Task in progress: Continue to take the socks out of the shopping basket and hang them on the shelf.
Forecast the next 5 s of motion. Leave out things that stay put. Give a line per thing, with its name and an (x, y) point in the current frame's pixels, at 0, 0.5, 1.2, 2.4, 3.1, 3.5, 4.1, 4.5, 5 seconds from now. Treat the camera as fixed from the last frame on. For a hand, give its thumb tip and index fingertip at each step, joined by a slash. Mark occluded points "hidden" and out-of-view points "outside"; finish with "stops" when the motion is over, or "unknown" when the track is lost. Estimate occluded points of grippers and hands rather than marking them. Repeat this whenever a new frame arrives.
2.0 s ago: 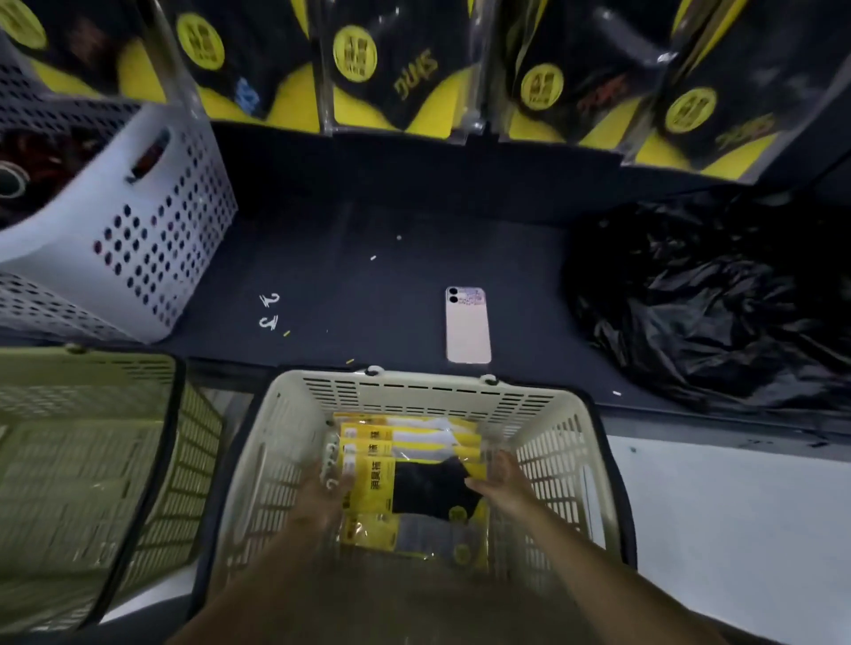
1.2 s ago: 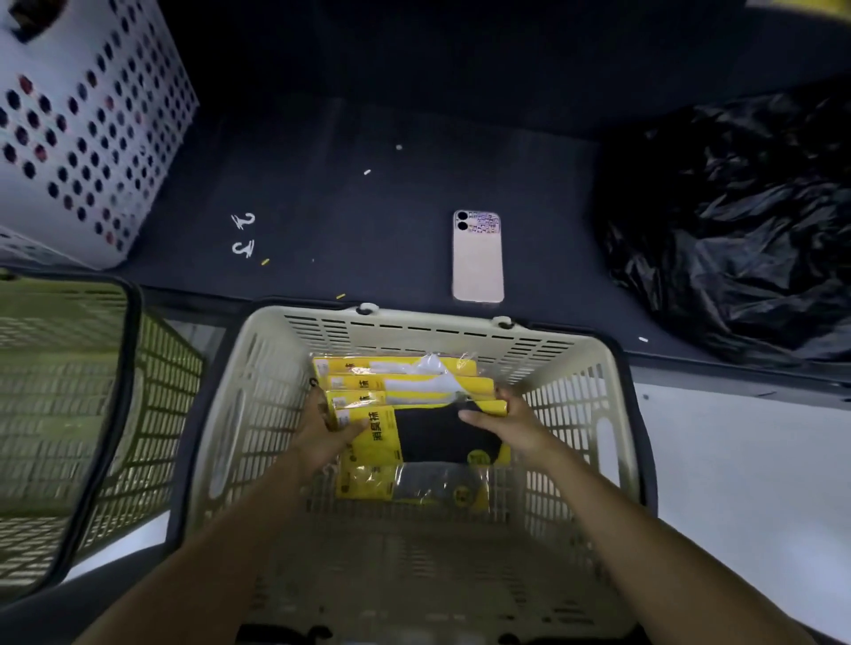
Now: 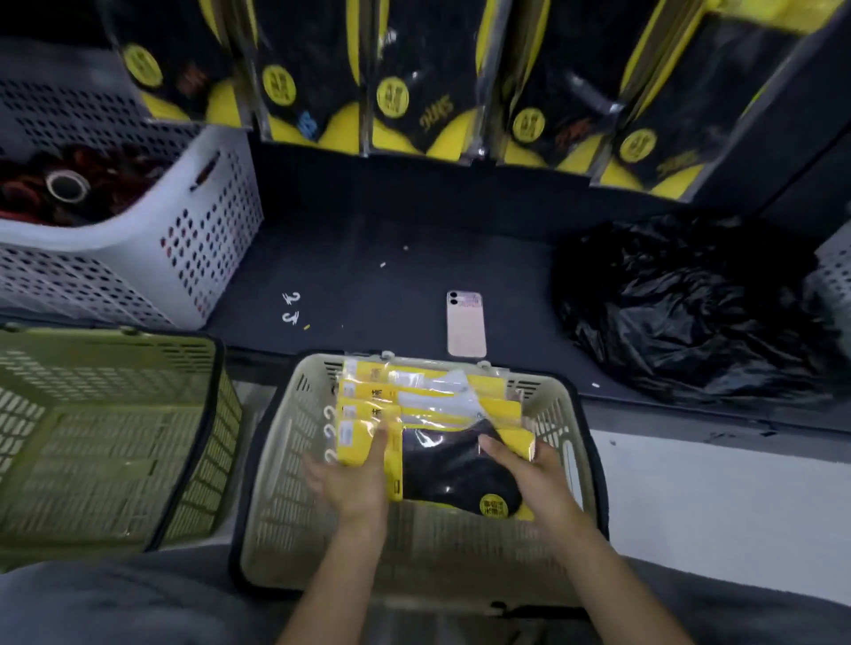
yellow pack of black socks: (433, 465) (434, 358) (582, 316) (715, 53) outside hidden hidden hidden hidden
yellow pack of white socks: hidden hidden hidden hidden hidden (694, 58) outside outside (698, 96)
left hand: (384, 425)/(310, 446) (452, 309)/(424, 299) (641, 264)/(562, 211) outside outside outside outside outside outside
right hand: (479, 444)/(479, 435) (598, 364)/(596, 321) (632, 197)/(637, 198) outside/(776, 6) outside outside outside (762, 55)/(762, 80) outside

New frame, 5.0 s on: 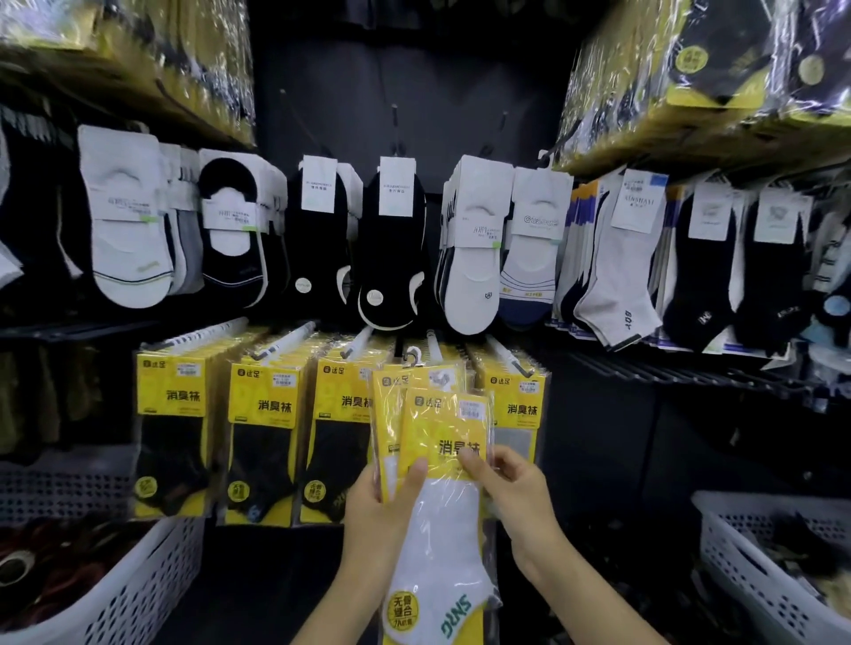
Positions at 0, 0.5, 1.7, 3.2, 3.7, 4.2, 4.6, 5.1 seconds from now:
yellow pack of white socks: (441, 525) (543, 513) (523, 449) hidden hidden hidden hidden hidden
yellow pack of white socks: hidden (398, 493) (444, 538) (516, 451) hidden hidden hidden hidden
yellow pack of grey socks with logo: hidden hidden (410, 460) (431, 457) (523, 501) (533, 468) (515, 458) (518, 464)
left hand: (426, 461)/(424, 453) (374, 447)/(380, 440) (445, 485)/(418, 448) (419, 430)/(432, 435) (518, 467)/(517, 452) (519, 427)/(495, 402) (498, 418)/(462, 392) (507, 398)/(477, 374)
right hand: (457, 451)/(460, 459) (564, 458)/(558, 457) (484, 470)/(475, 466) (554, 454)/(563, 463) (558, 419)/(551, 420) (547, 397)/(543, 394) (533, 400)/(551, 395) (530, 390)/(525, 375)

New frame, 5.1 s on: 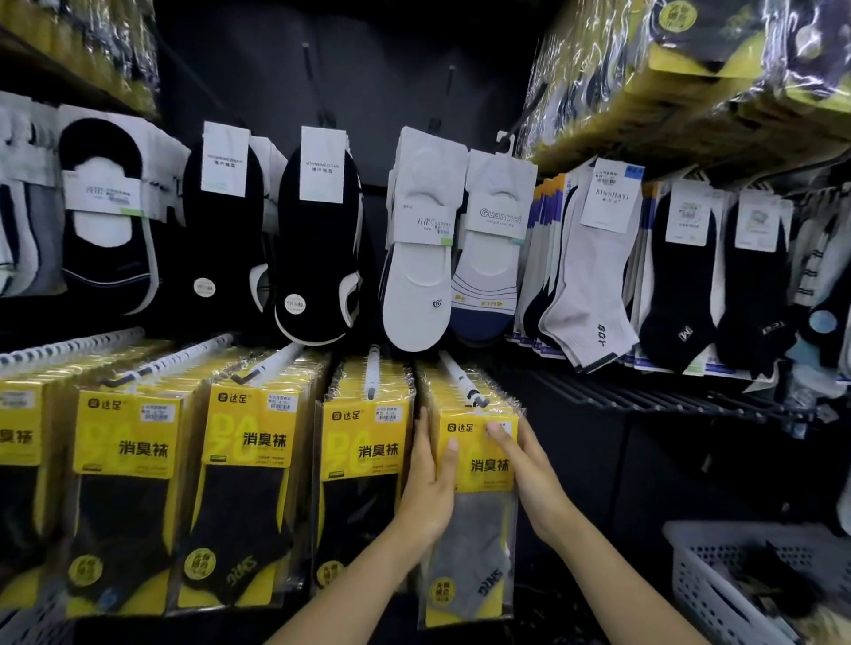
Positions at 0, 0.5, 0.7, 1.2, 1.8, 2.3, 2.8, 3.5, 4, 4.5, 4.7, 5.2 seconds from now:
left hand: (458, 433)/(424, 400) (463, 456)/(423, 425) (464, 485)/(429, 435) (332, 443)/(309, 408) (338, 444)/(321, 413) (339, 479)/(310, 447) (215, 445)/(192, 417) (230, 451)/(217, 423) (212, 529)/(193, 488) (48, 467)/(32, 427) (82, 441)/(80, 405) (105, 457)/(105, 434)
right hand: (487, 422)/(481, 401) (476, 468)/(485, 437) (501, 472)/(527, 442) (378, 457)/(416, 422) (379, 468)/(406, 441) (372, 498)/(398, 475) (279, 470)/(317, 425) (275, 468)/(313, 458) (266, 536)/(301, 518) (145, 494)/(208, 446) (128, 452)/(205, 416) (149, 463)/(209, 438)

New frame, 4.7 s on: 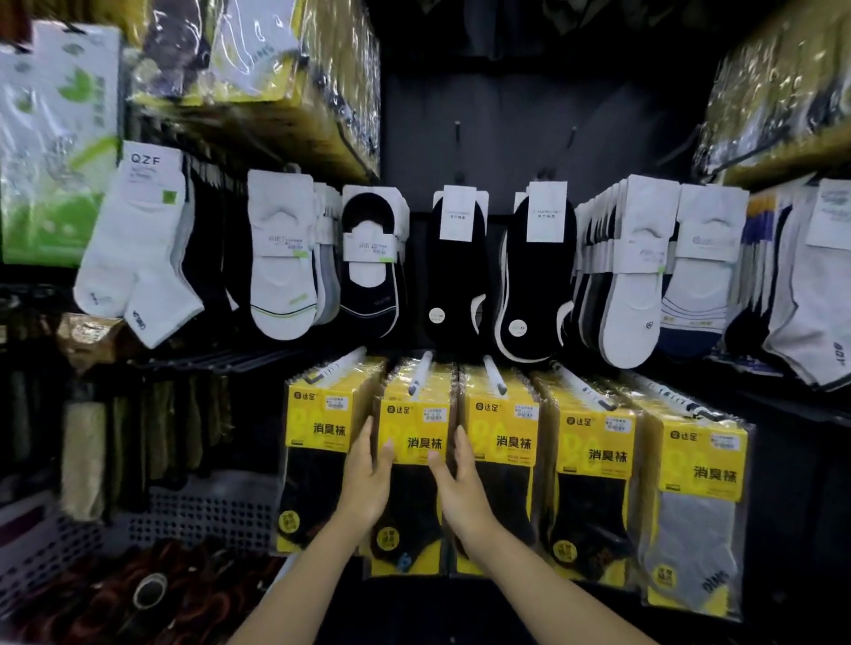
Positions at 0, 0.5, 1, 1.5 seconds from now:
left hand: (394, 435)/(378, 408) (390, 448)/(374, 431) (395, 476)/(375, 457) (300, 439)/(275, 419)
right hand: (427, 445)/(458, 420) (423, 455)/(448, 438) (425, 491)/(448, 480) (376, 450)/(398, 418)

